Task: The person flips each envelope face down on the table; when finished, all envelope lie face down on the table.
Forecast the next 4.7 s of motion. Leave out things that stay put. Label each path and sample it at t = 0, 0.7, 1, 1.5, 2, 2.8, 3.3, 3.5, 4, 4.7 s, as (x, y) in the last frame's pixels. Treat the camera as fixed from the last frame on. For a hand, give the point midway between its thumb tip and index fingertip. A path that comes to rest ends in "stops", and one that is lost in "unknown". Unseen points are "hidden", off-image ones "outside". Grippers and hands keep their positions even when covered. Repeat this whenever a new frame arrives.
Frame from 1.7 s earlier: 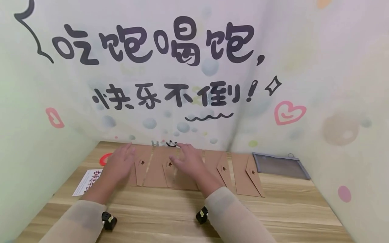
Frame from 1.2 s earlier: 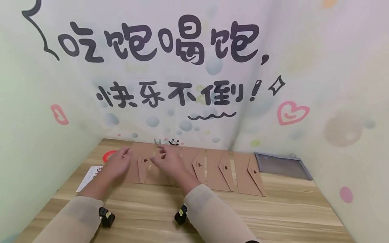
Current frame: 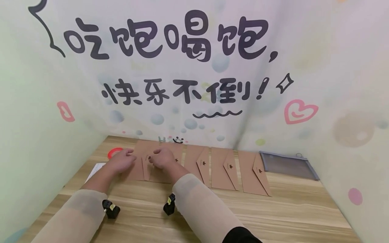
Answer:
left hand: (134, 153) (142, 153) (149, 155) (152, 153) (148, 147) (129, 152) (132, 157) (136, 154) (159, 147) (161, 152)
right hand: (151, 156) (150, 154) (151, 152) (149, 148) (146, 149) (147, 164) (148, 163) (152, 161) (173, 156) (180, 159)

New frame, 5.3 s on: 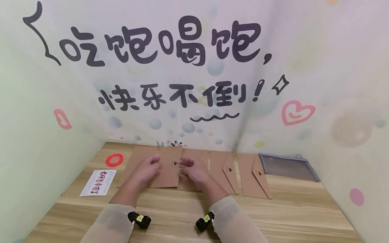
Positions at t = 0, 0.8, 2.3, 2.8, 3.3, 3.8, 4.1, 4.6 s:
left hand: (160, 162) (174, 162) (160, 157) (157, 159) (159, 160) (174, 156) (184, 156) (186, 160)
right hand: (179, 164) (176, 158) (173, 167) (174, 166) (174, 165) (191, 156) (204, 157) (208, 161)

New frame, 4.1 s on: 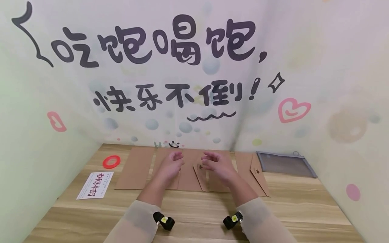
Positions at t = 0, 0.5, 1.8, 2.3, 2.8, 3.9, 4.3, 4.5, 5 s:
brown paper envelope: (191, 171) (191, 171) (196, 167) (197, 167) (197, 165) (194, 165) (192, 164) (192, 166) (192, 169)
left hand: (182, 156) (183, 160) (192, 167) (200, 165) (202, 164) (194, 158) (187, 157) (183, 159) (183, 164)
right hand: (202, 156) (206, 160) (204, 161) (202, 158) (199, 158) (194, 163) (198, 164) (201, 164) (204, 162)

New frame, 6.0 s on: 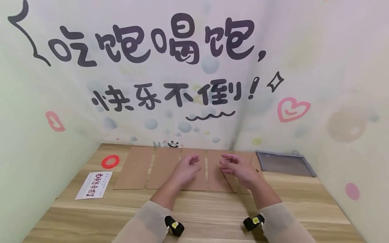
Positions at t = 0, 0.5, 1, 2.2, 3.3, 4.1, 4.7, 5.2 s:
brown paper envelope: (219, 171) (219, 171) (219, 171) (227, 169) (226, 169) (225, 169) (222, 172) (222, 169)
left hand: (199, 161) (215, 162) (214, 167) (227, 173) (227, 166) (217, 164) (214, 168) (217, 168)
right hand: (221, 159) (236, 162) (234, 166) (233, 161) (225, 165) (231, 167) (231, 170) (234, 164)

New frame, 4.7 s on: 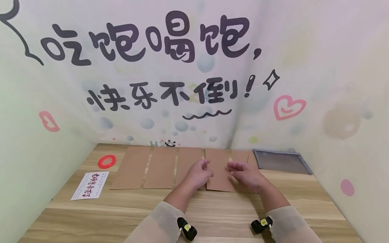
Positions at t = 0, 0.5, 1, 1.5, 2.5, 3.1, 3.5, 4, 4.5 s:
brown paper envelope: (245, 165) (245, 165) (245, 165) (245, 165) (254, 169) (254, 164) (252, 162) (253, 167) (253, 168)
left hand: (211, 167) (214, 167) (233, 169) (243, 171) (248, 174) (254, 171) (256, 168) (252, 168) (245, 170)
right hand: (228, 168) (231, 163) (254, 162) (262, 169) (262, 165) (255, 162) (251, 162) (248, 168) (250, 172)

